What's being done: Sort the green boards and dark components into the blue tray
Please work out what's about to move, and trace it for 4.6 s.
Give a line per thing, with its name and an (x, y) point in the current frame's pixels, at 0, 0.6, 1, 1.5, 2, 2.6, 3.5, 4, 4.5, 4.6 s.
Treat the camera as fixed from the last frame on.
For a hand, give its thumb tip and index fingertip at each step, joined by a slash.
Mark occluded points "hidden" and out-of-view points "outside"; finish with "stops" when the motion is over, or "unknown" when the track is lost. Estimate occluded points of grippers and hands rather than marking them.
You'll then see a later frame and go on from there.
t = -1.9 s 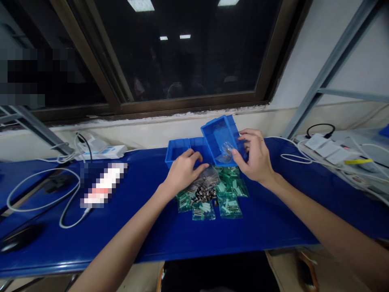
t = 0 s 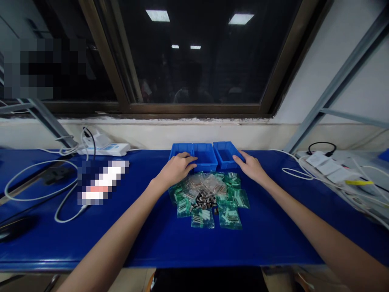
left hand: (195, 164)/(198, 158) (196, 163)/(199, 161) (195, 163)/(199, 163) (195, 163)/(198, 163) (194, 163)/(198, 163) (195, 164)/(198, 163) (175, 206)/(175, 193) (170, 206)/(171, 194) (182, 206)/(185, 201) (184, 206)/(186, 200)
right hand: (234, 156)/(234, 151) (232, 158)/(231, 148) (232, 159)/(231, 148) (232, 159)/(230, 148) (232, 159)/(230, 148) (232, 159)/(231, 149) (241, 205)/(235, 193) (247, 208)/(240, 201) (232, 208)/(221, 205) (221, 199)/(213, 201)

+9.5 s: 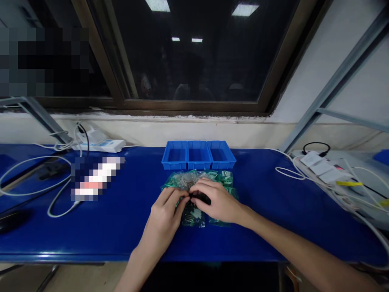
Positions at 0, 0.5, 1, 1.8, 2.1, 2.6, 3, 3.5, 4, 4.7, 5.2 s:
small dark component: (190, 195) (205, 159) (219, 156) (214, 159) (214, 160) (213, 159) (203, 168) stops
left hand: (187, 197)/(190, 196) (205, 157)/(207, 160) (191, 160)/(194, 157) (190, 161)/(194, 161) (190, 161)/(194, 161) (196, 163)/(195, 160) (201, 168)/(202, 167) (202, 169)/(204, 167) (202, 169)/(205, 166) (201, 169)/(205, 167) (203, 171)/(202, 169)
right hand: (193, 199)/(189, 194) (204, 162)/(207, 158) (222, 155)/(218, 155) (218, 160)/(215, 160) (217, 160)/(214, 160) (215, 160)/(212, 160) (206, 170)/(203, 170) (207, 168)/(205, 174) (207, 168)/(208, 175) (206, 170)/(207, 174) (208, 168)/(205, 169)

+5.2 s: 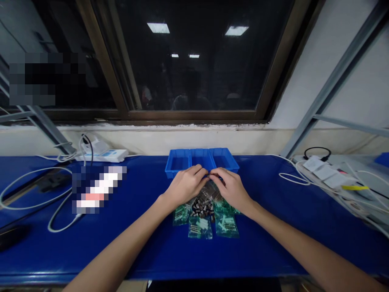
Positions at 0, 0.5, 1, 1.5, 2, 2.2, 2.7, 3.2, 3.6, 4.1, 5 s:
clear bag of small parts: hidden hidden hidden (207, 188) (207, 188) (207, 188) (210, 183) (210, 180) (207, 174) (208, 170) (213, 169)
small dark component: (208, 174) (209, 174) (209, 174) (207, 168) (204, 163) (204, 163) (204, 163) (204, 163) (204, 163) hidden hidden
left hand: (207, 178)/(206, 177) (208, 176)/(208, 176) (207, 173)/(209, 176) (204, 169)/(206, 167) (202, 172)/(201, 171) (202, 177)/(202, 176) (204, 179)/(203, 178) (207, 178)/(206, 175) (203, 170)/(201, 172) (200, 176)/(210, 167) (207, 180)/(215, 164)
right hand: (212, 176)/(209, 177) (210, 179)/(209, 183) (209, 177)/(209, 179) (212, 166)/(212, 167) (208, 188)/(210, 183) (209, 193)/(211, 186) (212, 179)/(215, 180) (212, 172)/(214, 172) (212, 175)/(211, 174) (215, 171)/(216, 163) (211, 176)/(211, 179)

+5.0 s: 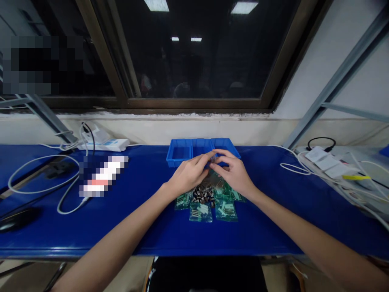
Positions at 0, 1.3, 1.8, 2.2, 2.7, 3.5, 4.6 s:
clear bag of small parts: (214, 158) (222, 150) stops
green bag of small parts: hidden (231, 172) (231, 167) (221, 161) (213, 164) (207, 157) (207, 156)
left hand: (208, 169)/(216, 153) (202, 161)/(206, 158) (199, 162)/(205, 161) (204, 164)/(211, 157) (207, 168)/(213, 163) (202, 160)/(205, 151) (201, 163)/(204, 149)
right hand: (212, 164)/(212, 168) (231, 176)/(228, 171) (240, 168)/(231, 168) (226, 159)/(221, 156) (218, 162)/(214, 156) (209, 161)/(209, 157) (211, 161)/(214, 167)

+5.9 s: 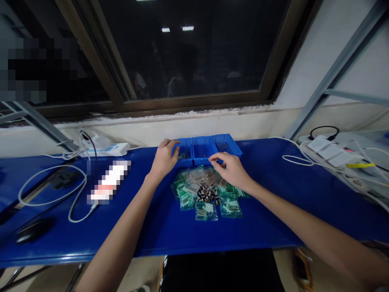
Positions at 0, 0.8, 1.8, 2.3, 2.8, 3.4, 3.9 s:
clear bag of small parts: (210, 173) (210, 173) (208, 161) (212, 157) (206, 162) stops
left hand: (178, 148)/(181, 143) (198, 162)/(201, 160) (202, 166)/(207, 161) (205, 164)/(208, 159) (201, 160)/(203, 161) (206, 160)/(207, 163) (206, 162)/(205, 165)
right hand: (212, 162)/(208, 163) (207, 180)/(202, 171) (211, 163)/(209, 157) (212, 160)/(210, 151) (207, 167)/(206, 159) (211, 162)/(210, 166) (209, 167)/(210, 169)

